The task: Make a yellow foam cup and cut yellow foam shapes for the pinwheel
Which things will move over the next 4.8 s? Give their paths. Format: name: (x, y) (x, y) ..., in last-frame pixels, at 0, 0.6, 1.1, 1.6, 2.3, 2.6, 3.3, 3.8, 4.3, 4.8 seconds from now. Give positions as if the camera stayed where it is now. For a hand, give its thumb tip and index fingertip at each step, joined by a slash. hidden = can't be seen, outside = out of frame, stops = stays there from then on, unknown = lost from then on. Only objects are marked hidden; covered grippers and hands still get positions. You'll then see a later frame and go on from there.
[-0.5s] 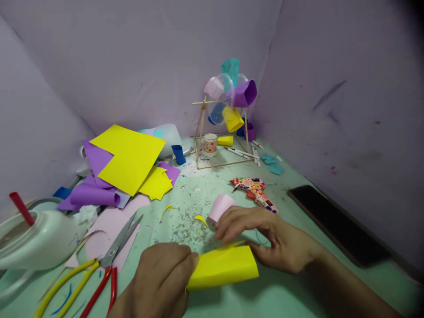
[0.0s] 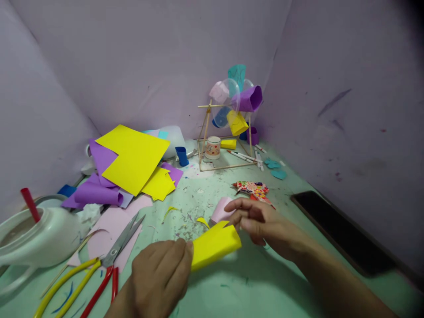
yellow foam cup: (215, 246) (211, 240) (212, 240) (225, 265) (228, 273) (238, 272) (229, 278) (228, 284) (221, 263) (217, 255)
left hand: (181, 267)/(194, 255) (179, 250)/(194, 244) (183, 251)/(199, 239) unknown
right hand: (235, 227)/(225, 211) (222, 238)/(210, 208) (224, 231)/(216, 200) (236, 256)/(221, 250) (234, 267)/(216, 263) (243, 270)/(229, 255) (230, 278)/(215, 264) (226, 285)/(210, 272) (246, 226)/(228, 225) (267, 197)/(271, 200)

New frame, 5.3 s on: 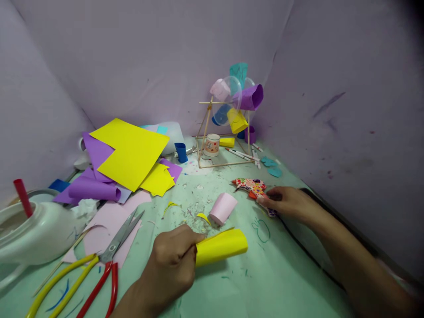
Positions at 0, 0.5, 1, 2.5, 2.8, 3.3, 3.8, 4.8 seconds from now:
yellow foam cup: (221, 247) (230, 260) (235, 260) (222, 245) (209, 247) (217, 254) stops
patterned hot glue gun: (254, 189) (252, 190) (252, 190) (271, 199) (257, 243) (245, 236) stops
left hand: (195, 243)/(209, 249) (194, 249)/(212, 252) (201, 254)/(216, 259) (191, 242)/(204, 250) (191, 242)/(205, 250) (190, 247)/(204, 257) stops
right hand: (258, 197)/(263, 198) (233, 254)/(224, 247) (237, 260)/(226, 250) (282, 216)/(274, 224) (276, 266)/(267, 250) (267, 253)/(251, 237) (269, 253)/(249, 228) (268, 251)/(253, 228)

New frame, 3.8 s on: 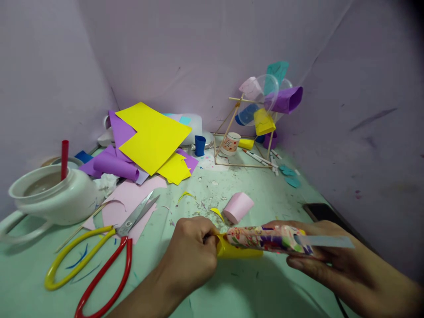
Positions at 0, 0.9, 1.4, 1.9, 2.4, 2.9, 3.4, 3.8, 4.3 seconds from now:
yellow foam cup: (235, 249) (236, 248) (238, 239) (242, 241) (251, 245) (259, 254) (262, 256) (266, 257) (263, 260)
patterned hot glue gun: (270, 238) (272, 237) (281, 182) (256, 180) (257, 184) stops
left hand: (208, 237)/(220, 248) (208, 237)/(221, 246) (207, 232)/(220, 240) (210, 233)/(223, 242) (215, 232)/(227, 244) (223, 240)/(234, 255) (217, 243)/(229, 248) (222, 241)/(233, 252) (222, 245)/(234, 260)
right hand: (291, 259)/(272, 230) (292, 256)/(276, 230) (288, 192)/(294, 205) (259, 187)/(258, 187) (260, 244)/(247, 219) (257, 252)/(245, 243) (262, 252)/(250, 246) (264, 254)/(251, 249) (262, 260)/(250, 251)

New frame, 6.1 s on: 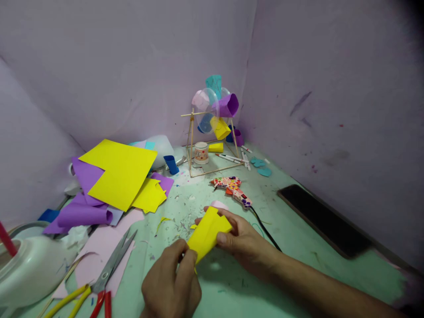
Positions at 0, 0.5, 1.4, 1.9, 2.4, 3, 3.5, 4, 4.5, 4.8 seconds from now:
yellow foam cup: (208, 233) (208, 249) (203, 254) (203, 246) (201, 248) (184, 234) (187, 230) (197, 232) (188, 229) (203, 234)
left hand: (182, 256)/(196, 254) (203, 248)/(202, 239) (210, 256)/(201, 243) (189, 251)/(182, 234) (190, 260)/(207, 252) (166, 233)/(163, 231) (175, 238)/(169, 234) (185, 243)/(180, 239) (183, 236)/(174, 244) (198, 241)/(188, 252)
right hand: (216, 239)/(204, 211) (210, 243)/(197, 224) (207, 251)/(193, 239) (211, 254)/(198, 226) (206, 259)/(193, 230) (209, 230)/(212, 228) (209, 233)/(207, 227) (210, 231)/(212, 240) (212, 238)/(221, 224) (207, 256)/(199, 219)

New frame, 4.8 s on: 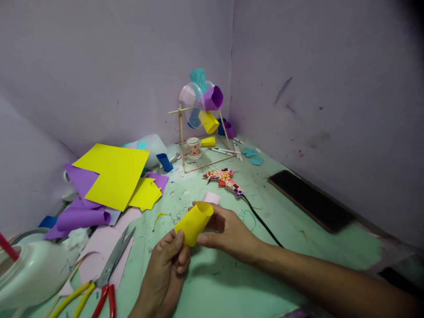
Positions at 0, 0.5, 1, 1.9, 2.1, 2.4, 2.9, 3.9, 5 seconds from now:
yellow foam cup: (193, 223) (196, 225) (201, 225) (204, 253) (204, 253) (202, 252) (202, 251) (209, 232) (210, 242)
left hand: (189, 230)/(182, 242) (191, 233)/(183, 246) (200, 235)/(192, 253) (195, 245)/(195, 250) (194, 246)/(193, 260) (190, 245)/(190, 257) (190, 244)/(190, 256) (205, 246)/(196, 273) (105, 293)/(105, 271)
right hand: (195, 241)/(190, 210) (200, 221)/(189, 215) (203, 217)/(194, 218) (193, 246)/(195, 245) (192, 245)/(198, 245) (195, 238)/(202, 251) (191, 255)/(191, 254) (200, 226)/(196, 226) (196, 238)/(198, 242)

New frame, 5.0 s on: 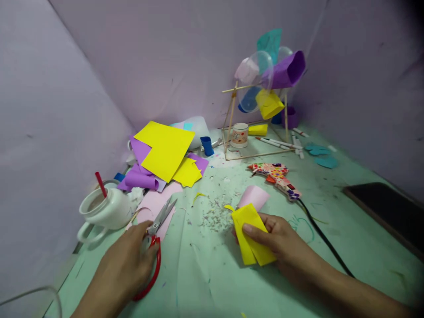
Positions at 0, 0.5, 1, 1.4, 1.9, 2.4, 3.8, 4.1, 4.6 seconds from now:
yellow foam cup: (253, 235) (254, 231) (266, 208) (260, 215) (256, 218) (257, 219) (258, 220) (258, 218) (259, 216)
scissors with red and yellow handles: (152, 231) (175, 225) (198, 219) (217, 214) (219, 215) (220, 216) (196, 196) (210, 207) hidden
right hand: (239, 226)/(237, 230) (243, 222)/(237, 223) (258, 201)/(249, 200) (250, 209)/(244, 211) (247, 215)/(240, 214) (248, 214)/(241, 216) (247, 214)/(243, 218) (249, 211)/(244, 215) (248, 210)/(242, 210)

